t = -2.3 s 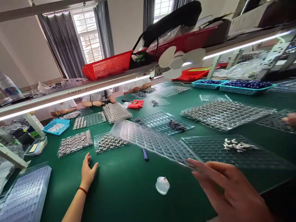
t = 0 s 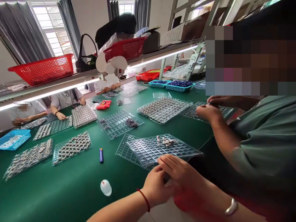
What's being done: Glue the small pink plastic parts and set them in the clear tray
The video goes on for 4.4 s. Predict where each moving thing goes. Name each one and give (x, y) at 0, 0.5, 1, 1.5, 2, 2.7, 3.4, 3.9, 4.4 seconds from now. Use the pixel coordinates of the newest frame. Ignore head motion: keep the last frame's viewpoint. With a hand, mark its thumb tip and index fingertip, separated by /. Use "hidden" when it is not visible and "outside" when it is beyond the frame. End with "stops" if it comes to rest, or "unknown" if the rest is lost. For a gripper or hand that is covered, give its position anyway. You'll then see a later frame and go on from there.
clear tray with a few loose pink parts: (162, 150) (159, 155) (144, 147) (53, 216) outside outside stops
translucent glue bottle: (106, 187) (106, 187) (106, 187) (106, 187) (100, 205) (78, 166) (74, 184) outside hidden
small pink earbud part: hidden hidden hidden hidden hidden (54, 213) outside outside outside
left hand: (185, 191)/(176, 176) (143, 162)/(134, 155) (121, 164)/(109, 152) outside outside (54, 214)/(54, 214) outside outside outside
right hand: (164, 164)/(156, 161) (172, 185)/(160, 180) (155, 160)/(153, 155) unknown

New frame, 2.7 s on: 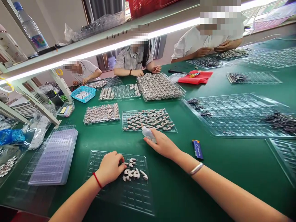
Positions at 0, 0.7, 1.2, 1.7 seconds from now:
translucent glue bottle: (149, 134) (150, 152) (180, 211) hidden
small pink earbud part: (124, 164) (135, 195) (145, 196) (152, 205)
left hand: (124, 165)/(124, 165) (136, 197)/(135, 198) (144, 198)/(148, 202) (151, 208)/(155, 209)
right hand: (144, 137)/(144, 132) (145, 156)/(145, 148) (177, 219)/(170, 195) unknown

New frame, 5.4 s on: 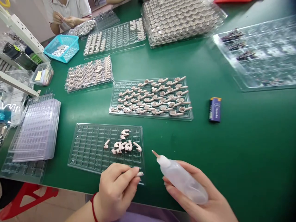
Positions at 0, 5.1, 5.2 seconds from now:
translucent glue bottle: (182, 179) (187, 183) (182, 180)
small pink earbud part: (107, 144) (140, 177) (147, 184)
left hand: (133, 177)/(140, 171) (136, 178)/(140, 176) (144, 186)/(149, 184)
right hand: (165, 181)/(167, 167) (171, 189)/(176, 172) (170, 183)/(173, 167)

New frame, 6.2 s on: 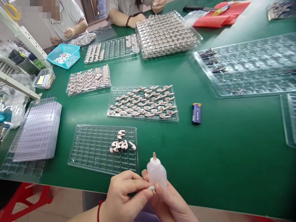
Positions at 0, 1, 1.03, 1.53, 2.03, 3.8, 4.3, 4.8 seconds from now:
translucent glue bottle: (157, 175) (161, 175) (161, 176) (188, 172) (189, 169) hidden hidden (174, 179)
small pink earbud part: (151, 188) (156, 193) (156, 194) (116, 121) (110, 100) (114, 101) stops
small pink earbud part: (120, 137) (120, 137) (120, 137) (120, 137) (120, 137) (130, 164) (130, 164) (134, 169)
left hand: (152, 192)/(158, 191) (149, 193)/(157, 189) (149, 193)/(157, 190) (119, 124)/(116, 125) (110, 103)/(111, 103) (128, 168)/(130, 165) (127, 168)/(131, 166) (130, 173)/(136, 169)
right hand: (155, 180)/(146, 163) (157, 186)/(148, 174) (157, 186)/(148, 174) (181, 178)/(180, 160) (182, 170)/(183, 160) unknown

